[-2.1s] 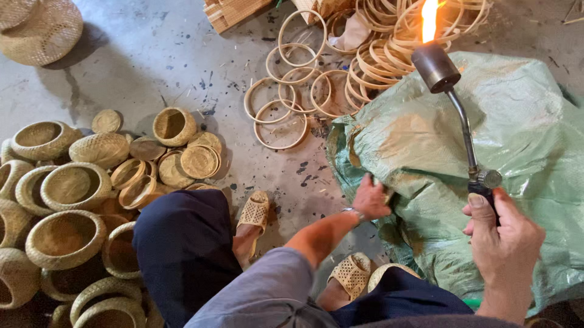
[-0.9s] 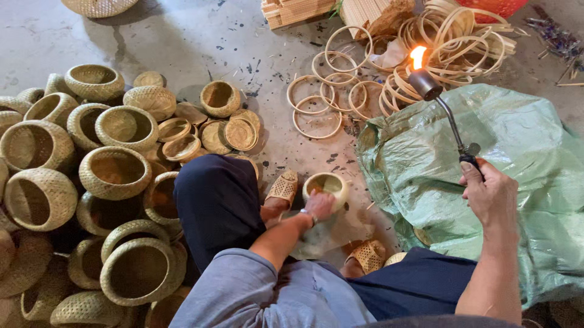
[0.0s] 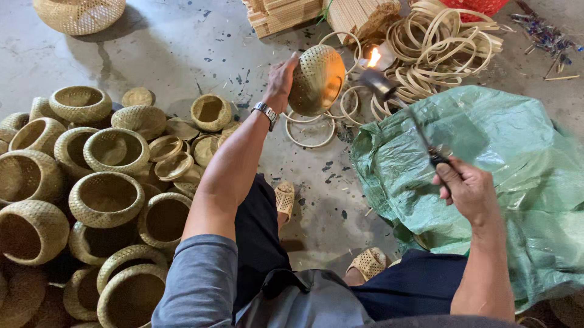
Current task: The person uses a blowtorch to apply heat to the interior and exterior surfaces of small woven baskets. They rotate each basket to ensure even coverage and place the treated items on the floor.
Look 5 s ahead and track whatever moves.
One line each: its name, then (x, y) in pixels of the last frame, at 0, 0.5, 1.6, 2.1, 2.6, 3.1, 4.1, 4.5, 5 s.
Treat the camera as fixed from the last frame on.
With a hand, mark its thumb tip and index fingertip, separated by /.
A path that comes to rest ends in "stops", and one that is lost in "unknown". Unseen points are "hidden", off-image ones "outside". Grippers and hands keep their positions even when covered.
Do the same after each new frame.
gas blowtorch: (423, 138) (416, 137) (415, 140) (405, 141) (403, 142) (405, 133) (400, 134) (392, 141) (419, 138)
small round woven basket: (317, 80) (318, 73) (309, 68) (307, 94) (303, 56) (310, 63) (316, 62) (310, 53) (310, 63)
left hand: (295, 56)/(301, 70) (283, 54)/(292, 60) (270, 50)/(284, 49) (300, 69)/(299, 78) (267, 45)/(283, 41) (282, 49)/(287, 58) (308, 65)/(312, 60) (279, 46)/(290, 43) (274, 46)/(285, 41)
right hand: (440, 166)/(435, 167) (431, 167)/(425, 167) (434, 166)/(425, 166) (428, 168)/(422, 161) (424, 165)/(415, 168) (425, 158)/(417, 152) (420, 159)/(412, 155) (415, 164)/(407, 160) (440, 161)/(430, 162)

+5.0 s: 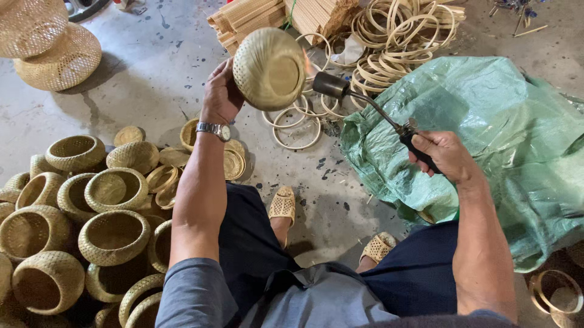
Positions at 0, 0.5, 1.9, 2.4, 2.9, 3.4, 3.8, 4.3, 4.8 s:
gas blowtorch: (390, 120) (386, 120) (378, 116) (388, 111) (384, 115) (414, 98) (412, 99) (403, 99) (370, 115)
small round woven basket: (269, 69) (274, 88) (276, 71) (304, 88) (304, 90) (368, 124) (377, 144) (359, 129) (318, 69)
left hand: (230, 61)/(241, 53) (245, 70)/(254, 68) (284, 111)/(286, 98) (301, 122)/(308, 118) (308, 124)/(316, 117) (375, 163)/(383, 153) (379, 139)/(371, 97) (336, 119)/(335, 122) (300, 89)/(295, 63)
right hand: (414, 139)/(406, 142) (412, 139)/(403, 139) (405, 138)/(400, 133) (404, 131)/(402, 125) (403, 135)/(399, 131) (395, 127)/(411, 140) (404, 133)/(413, 132) (409, 123)/(411, 131) (387, 140)/(388, 134)

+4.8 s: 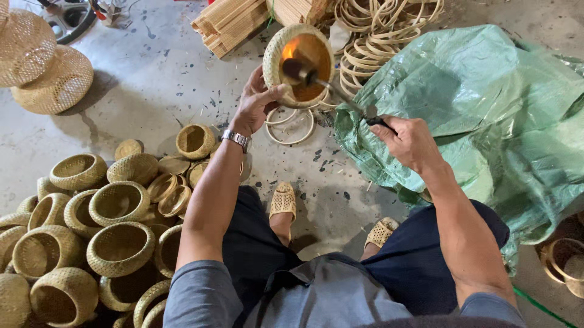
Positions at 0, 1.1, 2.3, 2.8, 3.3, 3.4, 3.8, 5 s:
gas blowtorch: (354, 106) (356, 111) (362, 101) (358, 103) (371, 100) (367, 101) (374, 110) (404, 88)
small round woven basket: (297, 66) (262, 39) (260, 56) (269, 71) (264, 78) (263, 85) (262, 75) (366, 140)
left hand: (281, 88)/(275, 62) (266, 82)/(230, 41) (244, 67)/(232, 57) (248, 69)/(245, 66) (252, 79)/(240, 60) (253, 87)/(242, 61) (236, 81)/(235, 58) (327, 115)/(336, 110)
right hand: (374, 129)/(375, 123) (377, 133)/(379, 135) (381, 122)/(382, 122) (375, 124)/(381, 116) (388, 122)/(391, 128) (390, 121)/(386, 122) (396, 126)/(396, 138) (394, 125)/(403, 126)

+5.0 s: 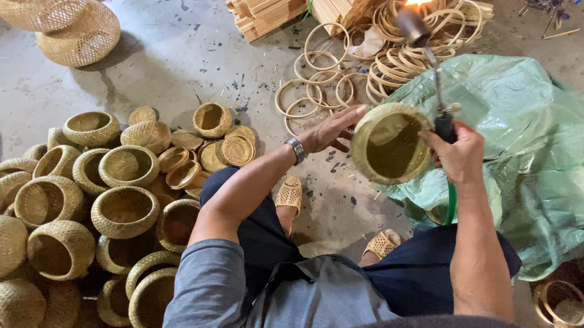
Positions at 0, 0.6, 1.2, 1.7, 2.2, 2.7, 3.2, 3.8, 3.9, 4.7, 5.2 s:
gas blowtorch: (440, 97) (418, 109) (386, 120) (393, 116) (382, 118) (403, 118) (379, 97) (358, 80) (372, 84) (512, 139) (515, 137)
small round woven basket: (391, 144) (339, 70) (322, 42) (314, 44) (318, 74) (271, 64) (180, 189) (20, 276) (26, 260) (98, 229) hidden
left hand: (358, 113)/(365, 110) (309, 82)/(311, 73) (311, 84)/(290, 42) (292, 66)/(273, 40) (298, 77)/(286, 60) (249, 64)/(252, 68) (175, 203)/(182, 196) (83, 249)/(20, 268) (84, 243)/(28, 254) (229, 145)/(205, 126) (391, 184)/(399, 162)
right hand: (423, 133)/(432, 135) (434, 136)/(427, 143) (404, 142)/(404, 139) (406, 139)/(409, 137) (391, 141)/(396, 136) (415, 138)/(414, 146) unknown

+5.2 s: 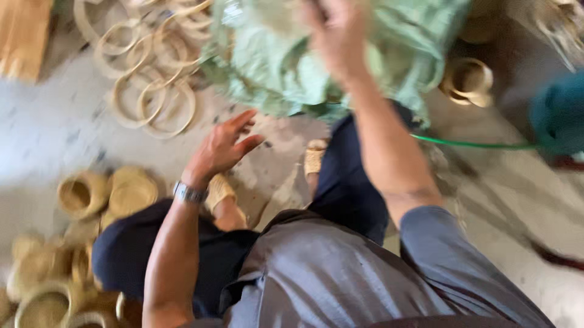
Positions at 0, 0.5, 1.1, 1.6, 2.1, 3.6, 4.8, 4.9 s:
gas blowtorch: (315, 7) (169, 28) (169, 13) outside (154, 1) outside (129, 34) (138, 31)
small round woven basket: hidden (466, 48) (466, 48) (466, 48) (438, 66) (280, 121) stops
left hand: (259, 140)/(252, 108) (181, 49)/(203, 31) (146, 14)/(163, 5) outside outside outside (162, 38)/(172, 23) (169, 37)/(178, 23)
right hand: (300, 4)/(310, 18) (200, 60)/(195, 33) (310, 113)/(294, 98) (382, 100)/(399, 82) (383, 114)/(404, 101) (355, 51)/(380, 19) (355, 85)/(363, 79) (367, 87)/(372, 81)

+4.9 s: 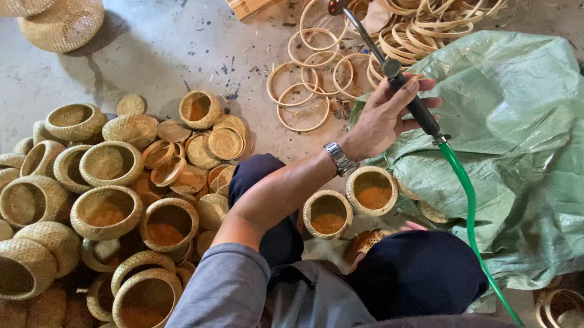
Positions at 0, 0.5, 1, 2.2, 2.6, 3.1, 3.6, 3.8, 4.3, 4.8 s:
gas blowtorch: (387, 64) (415, 73) (437, 76) (530, 112) (500, 122) (529, 113) (506, 102) (508, 93) (509, 96) (497, 106)
small round woven basket: (328, 214) (328, 214) (328, 214) (328, 214) (328, 214) (336, 202) (335, 190) (342, 190) (337, 100) outside
left hand: (407, 84)/(417, 78) (439, 101)/(440, 97) (457, 114)/(459, 112) (251, 78)/(230, 67) (322, 110)/(314, 98) (343, 228)/(353, 198) (348, 205)/(345, 202) (351, 187)/(347, 185) (328, 75)/(329, 87) outside
right hand: (482, 221)/(487, 219) (463, 183)/(495, 144) (437, 123)/(447, 112) (502, 155)/(509, 161) (480, 157)/(487, 166) (502, 153)/(508, 162) (492, 142)/(504, 142) (494, 138)/(508, 136) (494, 140)/(505, 132) (489, 147)/(501, 141)

